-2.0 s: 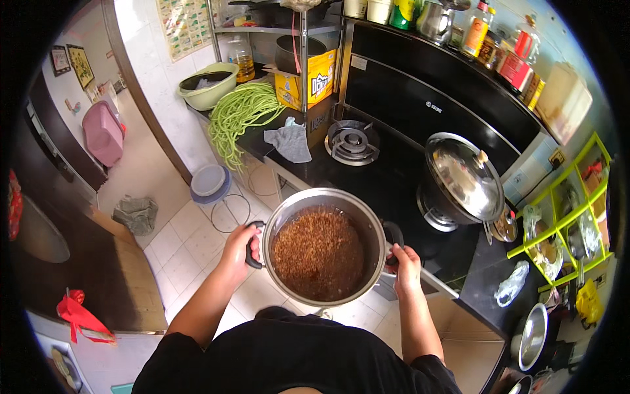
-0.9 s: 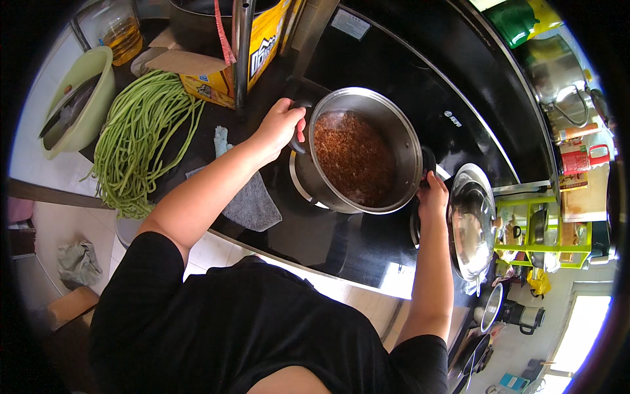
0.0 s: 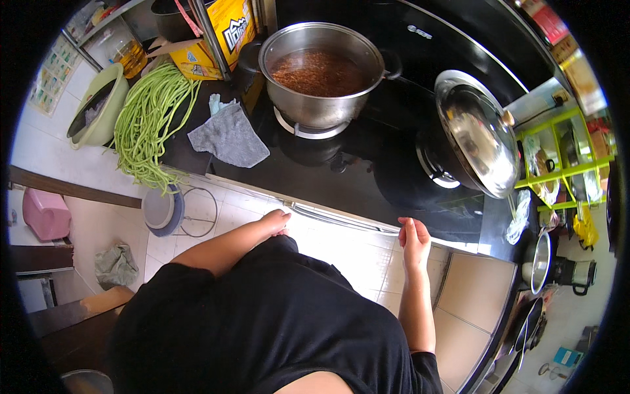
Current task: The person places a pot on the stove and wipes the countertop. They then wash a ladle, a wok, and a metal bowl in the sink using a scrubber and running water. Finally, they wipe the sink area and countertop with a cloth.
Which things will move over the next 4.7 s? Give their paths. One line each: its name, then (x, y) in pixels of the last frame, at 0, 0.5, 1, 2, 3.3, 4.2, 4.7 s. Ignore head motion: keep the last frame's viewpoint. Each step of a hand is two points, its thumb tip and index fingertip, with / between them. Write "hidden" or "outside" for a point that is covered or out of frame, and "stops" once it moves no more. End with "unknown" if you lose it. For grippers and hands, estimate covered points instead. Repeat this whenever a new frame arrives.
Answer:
stove control knob: (287, 205) (287, 199) (289, 200) (287, 199) (306, 210) hidden hidden
left hand: (288, 213)/(285, 221) (289, 190)/(290, 202) (289, 186)/(292, 196) (283, 193)/(284, 199) (340, 226)/(339, 236) (483, 232)/(482, 229) (476, 246)/(473, 243)
right hand: (408, 219)/(398, 220) (412, 263)/(404, 262) (409, 268)/(400, 267) (399, 277)/(391, 274) (441, 260)/(434, 259) (545, 181)/(545, 181) (546, 170)/(553, 169)

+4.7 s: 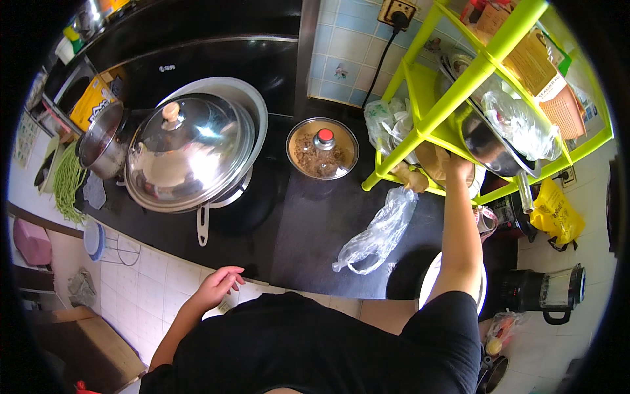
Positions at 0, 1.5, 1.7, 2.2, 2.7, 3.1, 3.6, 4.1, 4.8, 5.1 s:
glass pot lid with black handle: (443, 164) (84, 146) (100, 133) stops
gray cleaning cloth: (94, 191) (94, 191) (94, 191) (94, 191) (106, 184) (107, 200) (137, 221) (179, 167) (172, 179) (133, 219)
left hand: (234, 276)/(242, 272) (101, 321)/(106, 316) (87, 300)/(93, 295) (85, 235)/(92, 232) (110, 174)/(106, 165) (113, 206)/(113, 185) (131, 214)/(143, 212) (102, 216)/(110, 215) (95, 218)/(103, 217) (87, 224)/(94, 222)
right hand: (451, 147)/(466, 141) (84, 129)/(87, 127) (99, 118)/(101, 115) (103, 125)/(111, 115) (92, 194)/(91, 190) (112, 247)/(112, 244) (129, 233)/(139, 226) (165, 159)/(181, 147) (165, 178)/(167, 166) (128, 227)/(131, 212)

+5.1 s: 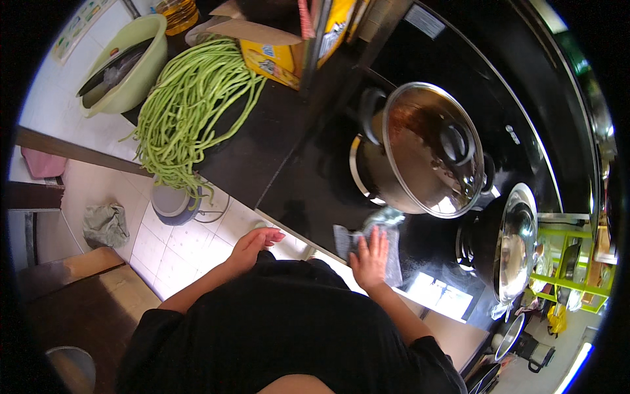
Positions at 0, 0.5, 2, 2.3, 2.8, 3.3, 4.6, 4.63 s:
gray cleaning cloth: (370, 248) (336, 109) (480, 301) (463, 289) (424, 332) (485, 317) hidden hidden
left hand: (263, 234)/(277, 231) (200, 233)/(211, 225) (385, 290)/(386, 284) (399, 292)/(400, 288) (422, 327)/(423, 320) (489, 313)/(489, 311) outside outside
right hand: (352, 253)/(362, 235) (308, 107)/(331, 95) (476, 295)/(483, 292) (455, 287)/(465, 279) (434, 335)/(437, 329) (441, 389)/(445, 382) outside outside

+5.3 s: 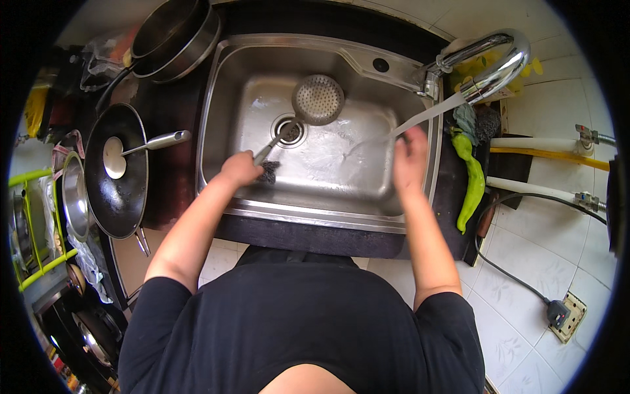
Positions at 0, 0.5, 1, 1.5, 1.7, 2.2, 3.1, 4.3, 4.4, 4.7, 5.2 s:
perforated metal skimmer: (317, 101) (329, 138) (347, 153) (305, 17) outside outside outside stops
long-handled steel ladle: (115, 158) (115, 158) (115, 158) (115, 158) (115, 158) (115, 158) (97, 156) (336, 139) (336, 136) (336, 133) (341, 142)
steel wool scrubber: (267, 172) (267, 172) (267, 172) (267, 172) (267, 172) (267, 172) (267, 172) (355, 137) (338, 143) (328, 137) hidden
left hand: (259, 171)/(251, 165) (284, 203)/(298, 205) (225, 236)/(240, 223) (201, 244)/(212, 229) (197, 250)/(206, 237) (188, 260)/(195, 244) (175, 229)/(184, 210) (264, 185)/(271, 177) stops
right hand: (396, 143)/(404, 129) (348, 159)/(348, 155) (331, 124)/(331, 121) unknown

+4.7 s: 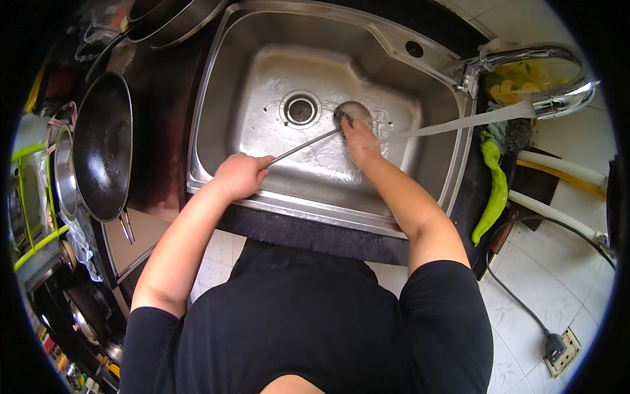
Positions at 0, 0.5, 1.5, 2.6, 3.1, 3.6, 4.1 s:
long-handled steel ladle: (352, 117) (359, 128) (365, 136) (368, 138) (386, 171) (353, 119) (380, 174)
steel wool scrubber: (344, 121) hidden hidden (328, 135) (292, 162) (374, 137) hidden
left hand: (264, 171)/(271, 159) (270, 169)/(277, 159) (273, 167)/(281, 157) (277, 166)/(271, 155) (288, 175)/(283, 161) (341, 89)/(371, 113) (436, 122)/(440, 103)
right hand: (353, 126)/(357, 121) (371, 125)/(369, 114) (372, 125)/(369, 112) (335, 150)/(332, 135) (308, 170)/(305, 156) (366, 140)/(368, 126) (397, 120)/(403, 99)

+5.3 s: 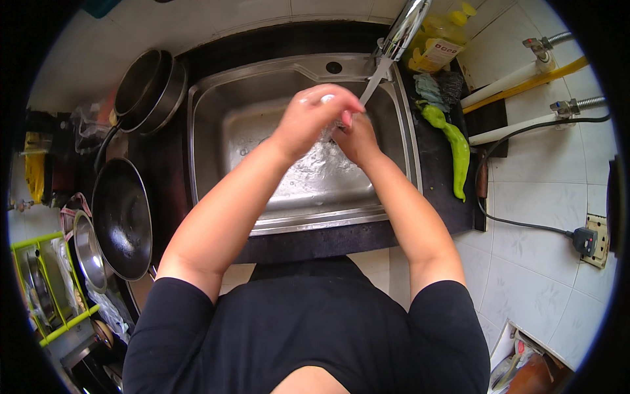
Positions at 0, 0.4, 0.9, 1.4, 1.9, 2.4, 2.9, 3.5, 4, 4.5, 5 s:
long-handled steel ladle: (330, 133) (327, 123) (330, 152) (302, 140) (307, 125) (287, 135) (317, 143) (321, 152) (302, 130) (316, 146) (332, 100)
steel wool scrubber: hidden hidden hidden (309, 137) (272, 166) (302, 173) (312, 128) (313, 138) (310, 134) (307, 130) (347, 148)
left hand: (343, 101)/(356, 111) (282, 191)/(285, 194) (260, 212)/(264, 205) (269, 188)/(266, 191) (260, 179)/(262, 182) (242, 190)/(245, 191) (270, 189)/(272, 181) (274, 199)/(274, 191) (269, 190)/(276, 183) (273, 193)/(278, 186) (288, 152)/(293, 147)
right hand: (327, 126)/(327, 112) (296, 173)/(283, 165) (317, 173)/(301, 169) (309, 153)/(311, 141) (322, 141)/(322, 137) (299, 169)/(298, 164) (307, 131)/(303, 127) (306, 138)/(303, 137) (309, 129)/(308, 122) (311, 128)/(309, 127) (349, 128)/(345, 132)

